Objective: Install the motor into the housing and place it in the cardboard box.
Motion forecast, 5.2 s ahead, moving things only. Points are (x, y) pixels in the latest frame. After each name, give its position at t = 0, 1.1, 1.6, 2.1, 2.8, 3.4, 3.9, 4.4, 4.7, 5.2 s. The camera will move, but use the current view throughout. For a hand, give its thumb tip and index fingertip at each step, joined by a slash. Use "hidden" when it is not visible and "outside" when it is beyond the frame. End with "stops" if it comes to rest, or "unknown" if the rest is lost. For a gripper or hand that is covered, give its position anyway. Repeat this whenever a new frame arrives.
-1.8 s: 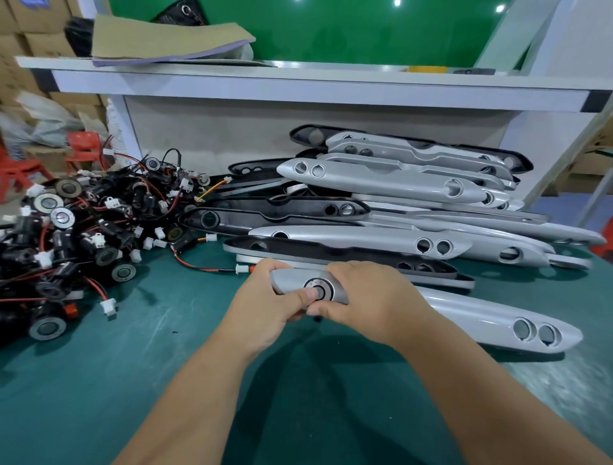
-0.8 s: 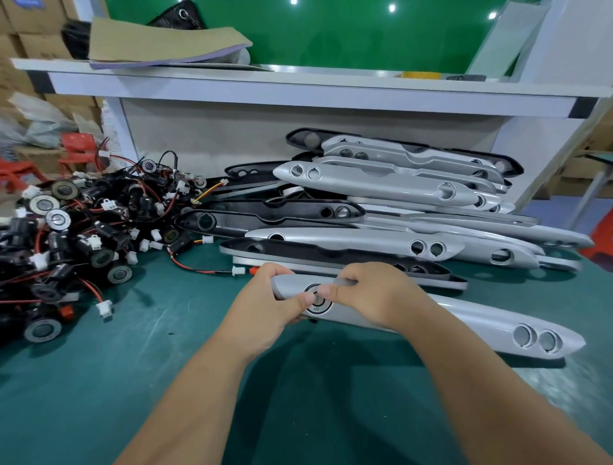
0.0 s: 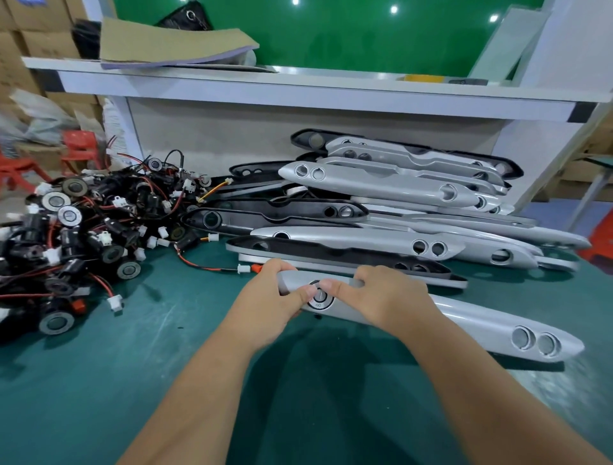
silver plastic housing: (437, 314) (406, 293) hidden hidden outside hidden hidden hidden hidden hidden
silver plastic housing: (339, 254) (339, 254) (339, 254) (339, 254) (339, 254) (339, 254) (339, 254) (347, 259) (365, 240) (388, 288)
silver plastic housing: (340, 269) (340, 269) (340, 269) (340, 269) (340, 269) (340, 269) (340, 269) (340, 269) (356, 279) (389, 266)
round black motor with wire: (320, 294) (297, 283) hidden hidden outside hidden hidden hidden hidden hidden
left hand: (314, 283)/(299, 274) (288, 284)/(276, 261) unknown
right hand: (320, 278)/(358, 295) (516, 342)/(529, 303) unknown

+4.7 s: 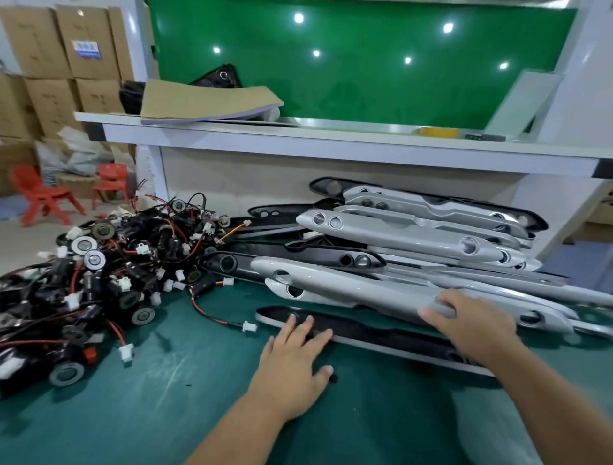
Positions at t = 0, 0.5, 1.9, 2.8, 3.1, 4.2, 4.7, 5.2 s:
silver plastic housing: (383, 295) (408, 354) (408, 361) (416, 350) (427, 347) (395, 359) (413, 366) (402, 364)
silver plastic housing: (374, 337) (408, 325) (478, 359) stops
round black motor with wire: hidden hidden (234, 306) (298, 310) (318, 306) (304, 325) (306, 331) (304, 336)
left hand: (330, 355)/(331, 320) (322, 350)/(318, 330) (217, 296)/(210, 273) (324, 312)/(317, 289) (332, 317)/(325, 289) (290, 325)/(283, 300) (290, 325)/(286, 301) (303, 335)/(288, 303)
right hand: (419, 304)/(433, 308) (468, 367)/(495, 391) (477, 432)/(482, 376) (489, 419)/(506, 369) (506, 412)/(525, 372) (448, 406)/(449, 351) (285, 341)/(291, 305) (305, 335)/(315, 313)

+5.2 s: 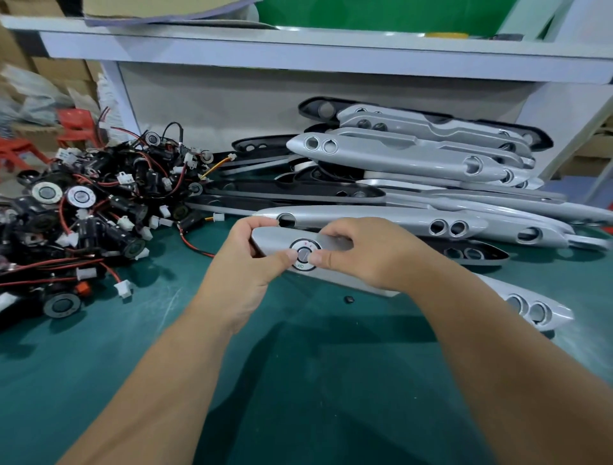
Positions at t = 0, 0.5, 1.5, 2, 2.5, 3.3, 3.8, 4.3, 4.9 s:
silver plastic housing: (407, 276) (422, 277) (425, 283) (425, 282) (423, 283) (411, 270) hidden hidden hidden
round black motor with wire: (305, 254) (303, 260) (304, 260) (306, 261) (306, 258) (297, 253) hidden hidden outside
left hand: (305, 249)/(286, 218) (301, 261)/(290, 231) (302, 260)/(288, 229) (300, 262)/(292, 233) (293, 246)/(291, 231) (299, 245)/(268, 206) unknown
right hand: (306, 254)/(314, 235) (302, 257)/(313, 250) (298, 233)/(318, 248) (291, 267)/(314, 247) (292, 260)/(317, 251) (480, 312)/(508, 263) unknown

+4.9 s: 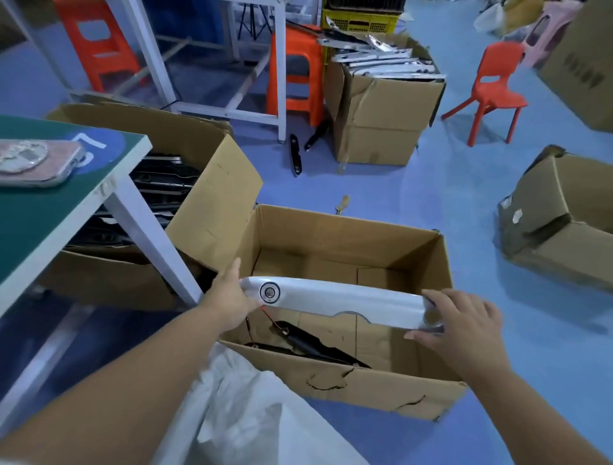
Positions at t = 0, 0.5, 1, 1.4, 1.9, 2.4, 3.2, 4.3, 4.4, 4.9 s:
silver plastic housing: (347, 300) (286, 352) hidden hidden hidden hidden hidden hidden hidden hidden
round black motor with wire: (270, 292) (241, 333) hidden hidden hidden hidden hidden hidden hidden hidden
left hand: (262, 296)/(236, 255) (166, 289)/(167, 263) unknown
right hand: (410, 337)/(425, 296) (273, 308)/(275, 258) outside unknown

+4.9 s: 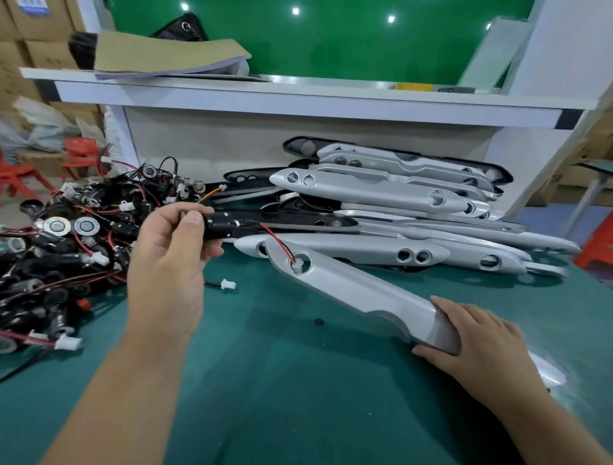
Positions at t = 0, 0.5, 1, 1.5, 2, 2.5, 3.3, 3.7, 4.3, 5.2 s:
silver plastic housing: (393, 303) (399, 293) (406, 284) (389, 303) (412, 311) (398, 303) (416, 309) (411, 303) (411, 303) (418, 309)
round black motor with wire: (218, 225) (305, 254) (310, 247) (294, 274) (305, 271) (306, 275) (308, 283) (306, 282) (307, 281) (309, 287)
left hand: (192, 215)/(210, 209) (324, 254)/(318, 222) (294, 251)/(262, 204) (277, 259)/(273, 260) (287, 256)/(283, 256) (302, 265)/(287, 254) (298, 273)/(291, 262) (300, 274)/(288, 257) (299, 279)/(287, 254) (305, 285)/(287, 265)
right hand: (411, 344)/(431, 296) (424, 333)/(446, 288) (435, 331)/(455, 287) (411, 350)/(428, 303) (290, 285)/(316, 265) (314, 276)/(293, 246) (300, 300)/(301, 271) (314, 284)/(293, 260) (300, 296)/(307, 251) (305, 282)/(321, 274)

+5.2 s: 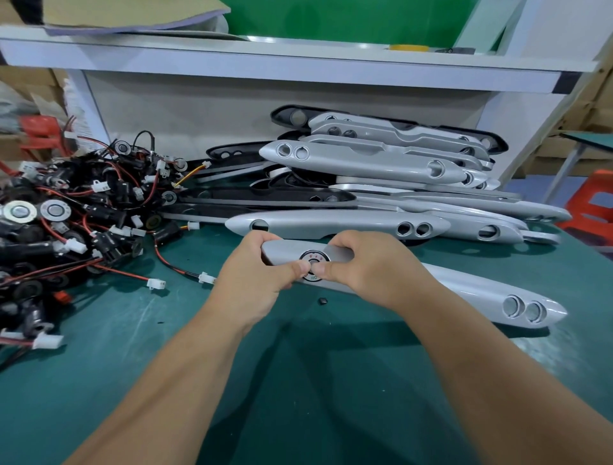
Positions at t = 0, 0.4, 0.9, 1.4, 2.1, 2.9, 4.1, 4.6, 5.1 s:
silver plastic housing: (431, 283) (426, 283) (429, 282) (428, 281) (427, 279) (429, 281) (405, 284) outside hidden
round black motor with wire: (314, 266) (318, 269) (322, 272) (320, 275) (321, 270) (314, 269) (308, 276) outside hidden
left hand: (311, 264)/(289, 243) (315, 268)/(293, 252) (318, 266)/(295, 252) (313, 272)/(293, 260) (320, 273)/(298, 254) (311, 260)/(288, 249) (300, 277)/(277, 253) outside unknown
right hand: (310, 261)/(325, 251) (297, 280)/(327, 256) (299, 285)/(318, 265) (302, 292)/(321, 265) (305, 283)/(307, 245) (311, 254)/(337, 267) (483, 331)/(497, 284) outside unknown

